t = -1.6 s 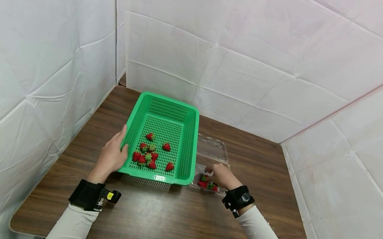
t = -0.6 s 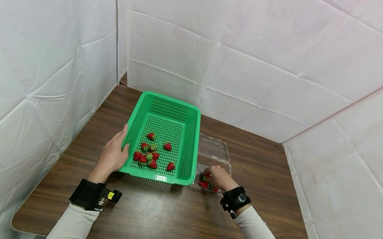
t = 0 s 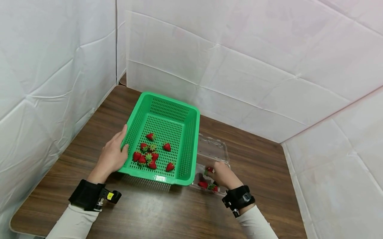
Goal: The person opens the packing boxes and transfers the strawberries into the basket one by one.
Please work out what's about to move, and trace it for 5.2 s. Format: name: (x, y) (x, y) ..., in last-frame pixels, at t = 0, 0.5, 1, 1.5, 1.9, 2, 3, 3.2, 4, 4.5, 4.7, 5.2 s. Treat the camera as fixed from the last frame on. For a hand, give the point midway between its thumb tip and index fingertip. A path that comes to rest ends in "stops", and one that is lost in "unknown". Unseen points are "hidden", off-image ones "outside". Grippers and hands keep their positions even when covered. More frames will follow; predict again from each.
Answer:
red strawberry: (209, 171) (206, 162) (200, 156) (192, 149) (186, 147) (183, 147) (166, 149) (164, 149) (162, 158) (160, 163) stops
right hand: (205, 170) (202, 162) (198, 152) (190, 147) (183, 144) (181, 142) (163, 146) (162, 147) (163, 154) (164, 160) stops

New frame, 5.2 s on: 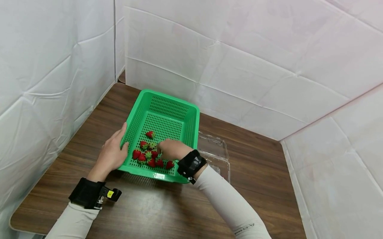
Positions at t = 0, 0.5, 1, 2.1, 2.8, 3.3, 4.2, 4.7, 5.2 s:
red strawberry: (203, 183) (203, 183) (203, 183) (203, 183) (203, 183) (203, 180) (206, 169) (206, 159) (198, 150)
right hand: (163, 156) (168, 152) (183, 152) (207, 171) (204, 180) (202, 181) (202, 169) (203, 161) (196, 150)

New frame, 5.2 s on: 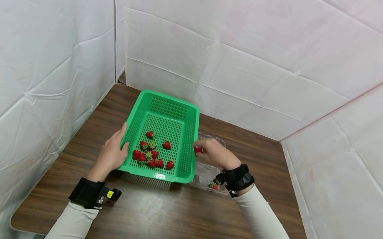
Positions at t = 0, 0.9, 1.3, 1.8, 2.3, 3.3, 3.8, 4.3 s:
red strawberry: (198, 150) (181, 147) (173, 146) (167, 147) (163, 153) (164, 157) stops
right hand: (196, 150) (178, 149) (172, 148) (171, 151) (167, 153) (168, 150) (184, 146) (206, 155)

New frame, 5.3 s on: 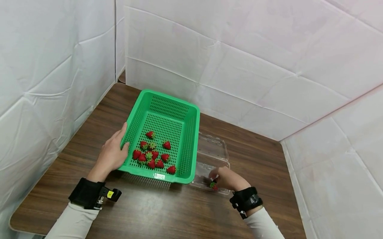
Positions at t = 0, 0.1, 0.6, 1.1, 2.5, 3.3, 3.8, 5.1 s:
red strawberry: (214, 186) (214, 186) (213, 185) (213, 182) (201, 151) (183, 142) (172, 143) (161, 151)
right hand: (212, 181) (212, 183) (212, 183) (211, 178) (199, 152) (181, 143) (171, 144) (161, 148)

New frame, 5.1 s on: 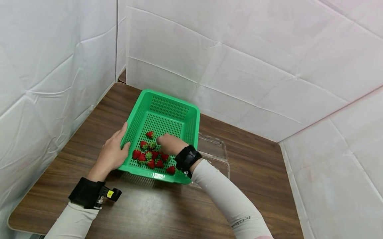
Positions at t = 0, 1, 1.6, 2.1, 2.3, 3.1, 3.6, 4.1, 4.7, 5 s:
red strawberry: (217, 180) (217, 180) (217, 180) (217, 180) (216, 180) (215, 178) (215, 170) (214, 158) (206, 144) (196, 141)
right hand: (161, 148) (185, 144) (212, 159) (216, 174) (216, 175) (218, 176) (215, 169) (213, 158) (205, 144) (196, 141)

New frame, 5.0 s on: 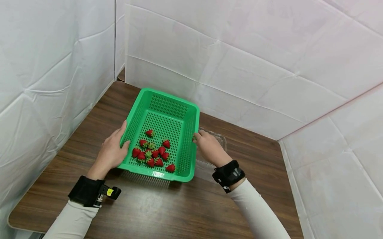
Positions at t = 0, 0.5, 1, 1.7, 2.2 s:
red strawberry: (196, 139) (181, 136) (171, 139) (158, 142) hidden
right hand: (195, 139) (181, 137) (171, 140) (161, 143) unknown

